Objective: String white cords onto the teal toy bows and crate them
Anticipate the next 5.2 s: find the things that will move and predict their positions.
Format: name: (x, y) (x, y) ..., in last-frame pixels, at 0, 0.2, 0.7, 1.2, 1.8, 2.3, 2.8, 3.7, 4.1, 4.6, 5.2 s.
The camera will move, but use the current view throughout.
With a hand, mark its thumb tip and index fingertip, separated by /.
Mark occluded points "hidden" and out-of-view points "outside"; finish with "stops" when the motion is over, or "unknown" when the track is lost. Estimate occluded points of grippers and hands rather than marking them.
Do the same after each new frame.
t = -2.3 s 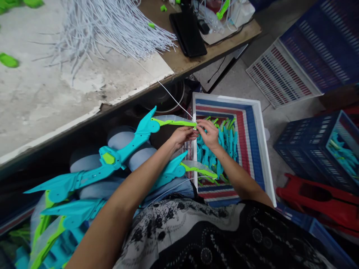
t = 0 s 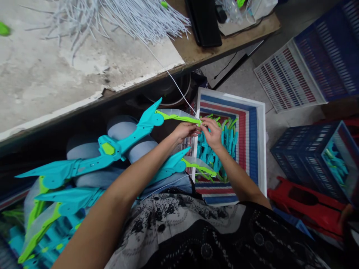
teal toy bow with green tips: (109, 149) (109, 148) (119, 144) (122, 141) (123, 132) (124, 129) (125, 130) (73, 164) (84, 162) (112, 162) (66, 170)
white cord: (177, 86) (176, 85) (130, 143) (146, 156) (43, 219) (22, 212) (23, 210) (31, 217) (43, 204) (65, 175) hidden
left hand: (200, 126)/(200, 127) (201, 127)/(200, 127) (52, 168)/(57, 174) (82, 195)/(84, 187) outside outside outside outside outside outside unknown
right hand: (201, 126)/(200, 126) (200, 127)/(199, 126) (198, 126)/(207, 109) (102, 167)/(85, 161) (69, 167)/(57, 156) (82, 158)/(72, 148) (84, 158)/(75, 147) outside outside unknown

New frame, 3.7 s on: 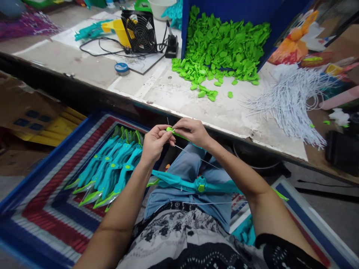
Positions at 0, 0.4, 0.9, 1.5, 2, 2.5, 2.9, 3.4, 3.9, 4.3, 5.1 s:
teal toy bow with green tips: (203, 149) (203, 151) (207, 163) (205, 151) (215, 159) (221, 161) stops
teal toy bow with green tips: (200, 186) (200, 186) (200, 186) (200, 186) (200, 186) (200, 186) (200, 186) (200, 186) (200, 186) (209, 188) (207, 186)
white cord: (202, 159) (201, 157) (213, 154) (193, 124) (198, 159) (220, 178) (220, 179) (221, 180) (210, 172) (203, 181) (203, 181)
white cord: (216, 203) (216, 203) (216, 203) (216, 203) (216, 203) (216, 203) (216, 203) hidden hidden hidden (189, 191)
left hand: (172, 131)/(170, 128) (174, 133)/(171, 132) (176, 125)/(173, 117) (192, 121)/(188, 113) (176, 134)/(177, 134) (157, 125)/(156, 125) (160, 128)/(160, 128) (164, 131)/(165, 129) (166, 136)/(167, 136) (148, 186)/(149, 187) (184, 200)/(185, 202)
right hand: (176, 131)/(172, 129) (175, 124)/(176, 127) (193, 99)/(193, 104) (195, 100)/(192, 106) (202, 94)/(197, 98) (164, 127)/(162, 128) (162, 128)/(156, 123) (163, 128)/(160, 130) (170, 131)/(167, 134) (172, 178)/(166, 174) (169, 181)/(161, 167)

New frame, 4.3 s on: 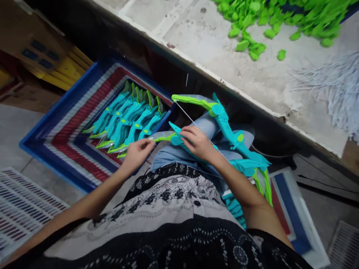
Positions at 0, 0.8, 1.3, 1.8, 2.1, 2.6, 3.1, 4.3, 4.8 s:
teal toy bow with green tips: (216, 158) (212, 158) (211, 152) (207, 172) (209, 173) (210, 174) (205, 177) (200, 172) (191, 164)
white cord: hidden (194, 160) (194, 173) (164, 177) (164, 167) (167, 162) (170, 167) (193, 136) (177, 162)
left hand: (157, 141)/(158, 143) (190, 162)/(190, 165) (185, 163)/(188, 168) (149, 129)/(150, 130) (149, 111)/(155, 111) (152, 107)/(156, 110) (152, 107)/(153, 105) (159, 106)/(164, 102) (147, 87)/(147, 89)
right hand: (183, 139)/(178, 134) (177, 143)/(172, 128) (172, 142)/(172, 129) (180, 142)/(178, 133) (179, 141)/(178, 133) (179, 141)/(178, 133) (177, 142)/(176, 133) (196, 63)/(196, 68) (150, 100)/(150, 104)

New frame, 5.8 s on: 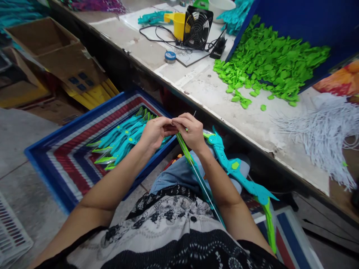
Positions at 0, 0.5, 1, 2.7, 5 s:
teal toy bow with green tips: (234, 167) (234, 167) (234, 167) (136, 148) hidden
teal toy bow with green tips: (208, 193) (207, 199) (211, 197) (130, 156) hidden
white cord: (194, 152) (194, 152) (194, 152) (151, 124) hidden
white cord: (205, 190) (195, 188) (186, 179) (147, 131) hidden
left hand: (172, 122)/(172, 123) (176, 127)/(177, 130) (165, 136)/(169, 131) (126, 157)/(133, 147) (233, 146)/(235, 140)
right hand: (175, 122)/(170, 123) (179, 127)/(176, 128) (193, 137)/(190, 137) (247, 119)/(246, 116) (260, 224)/(261, 221)

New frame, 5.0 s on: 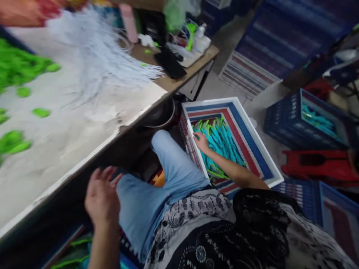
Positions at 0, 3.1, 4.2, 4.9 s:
teal toy bow with green tips: hidden (119, 186) (125, 168) (129, 166)
teal toy bow with green tips: hidden (140, 181) (153, 204) (153, 204)
teal toy bow with green tips: hidden (147, 188) (159, 212) (159, 212)
small green plastic cap: (40, 113) (40, 113) (35, 110) (88, 135)
left hand: (105, 180)/(98, 170) (100, 199)/(88, 190) (139, 171)/(114, 165) (131, 168)/(116, 162)
right hand: (192, 138)/(191, 136) (146, 165)/(146, 164) (32, 114)/(33, 109) (91, 138)/(86, 137)

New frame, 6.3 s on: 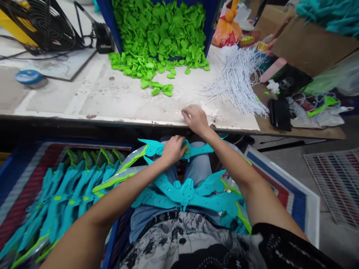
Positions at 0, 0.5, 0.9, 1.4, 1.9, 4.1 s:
small green plastic cap: hidden (184, 106) (194, 113) (191, 153) (192, 154) hidden
left hand: (187, 149)/(185, 141) (187, 154)/(187, 147) (194, 148)/(187, 149) (192, 147)/(190, 147) (195, 151)/(190, 147) (209, 149)/(204, 148)
right hand: (182, 115)/(180, 116) (183, 101)/(182, 104) (192, 113)/(191, 108) (192, 157)/(190, 153) (191, 156)/(194, 142) (205, 107)/(209, 104)

